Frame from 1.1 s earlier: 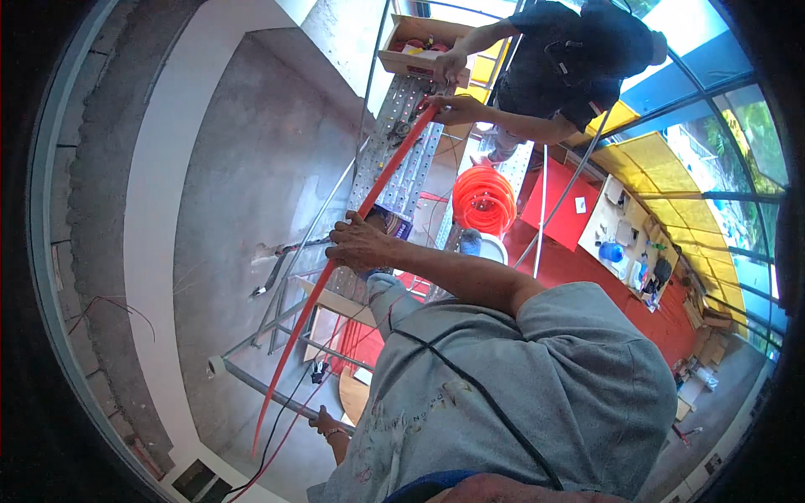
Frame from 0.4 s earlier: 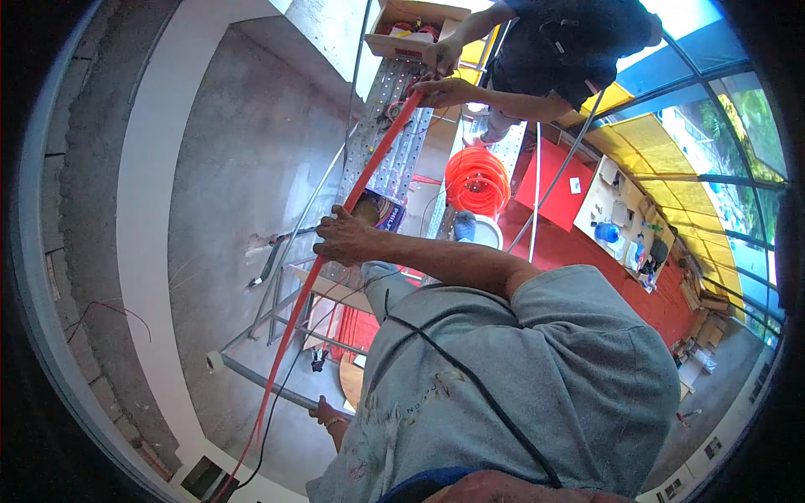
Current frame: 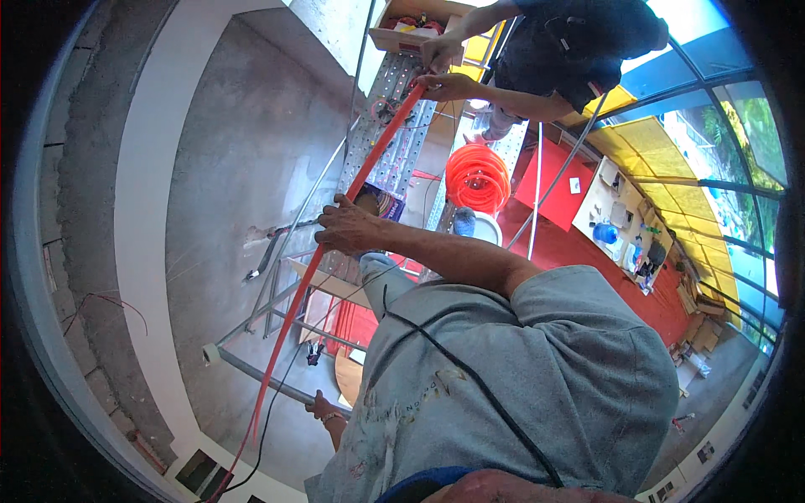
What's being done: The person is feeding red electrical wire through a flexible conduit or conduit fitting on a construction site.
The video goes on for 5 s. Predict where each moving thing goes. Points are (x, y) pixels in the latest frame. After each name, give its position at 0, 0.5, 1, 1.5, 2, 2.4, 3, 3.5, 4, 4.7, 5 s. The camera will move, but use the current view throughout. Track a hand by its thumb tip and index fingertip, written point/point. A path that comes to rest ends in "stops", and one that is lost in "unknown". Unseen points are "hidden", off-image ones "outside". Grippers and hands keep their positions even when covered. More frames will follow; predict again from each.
long orange flexible conduit: (330, 233) (326, 242) (334, 225) (315, 262) (338, 231) (327, 260) (321, 271) (334, 257) (357, 203) (294, 258) (282, 263)
left hand: (326, 390)/(301, 392) (318, 388)/(301, 400) (318, 385)/(304, 399) (315, 386)/(308, 392) (269, 373)/(270, 366) (275, 357)/(278, 352) (275, 358)/(275, 354) (264, 369)/(268, 362) (251, 378)/(249, 371) (228, 365)/(224, 354) (214, 387)/(212, 373)
right hand: (330, 245)/(327, 238) (338, 230)/(335, 224) (343, 220)/(340, 213) (353, 203)/(343, 197) (350, 209)/(338, 206) (365, 192)/(362, 179) (371, 180)/(369, 169) (402, 162)/(401, 149) (408, 134)/(401, 118) (339, 208)/(334, 193) (352, 176)/(351, 161)

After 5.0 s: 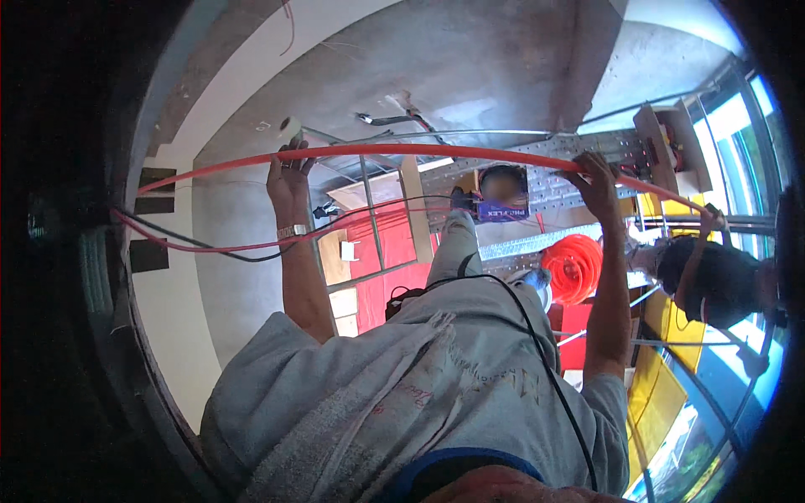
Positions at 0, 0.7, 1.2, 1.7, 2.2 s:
long orange flexible conduit: (459, 151) (479, 149) (529, 156) (537, 159) (497, 152)
left hand: (273, 152)/(287, 142) (368, 141)/(375, 134) (299, 144)/(318, 131) (339, 143)/(357, 132) (334, 139)/(352, 131)
right hand: (567, 172)/(577, 165) (570, 174)/(577, 153) (552, 168)/(557, 157) (566, 176)/(573, 165) (613, 179)/(613, 167)

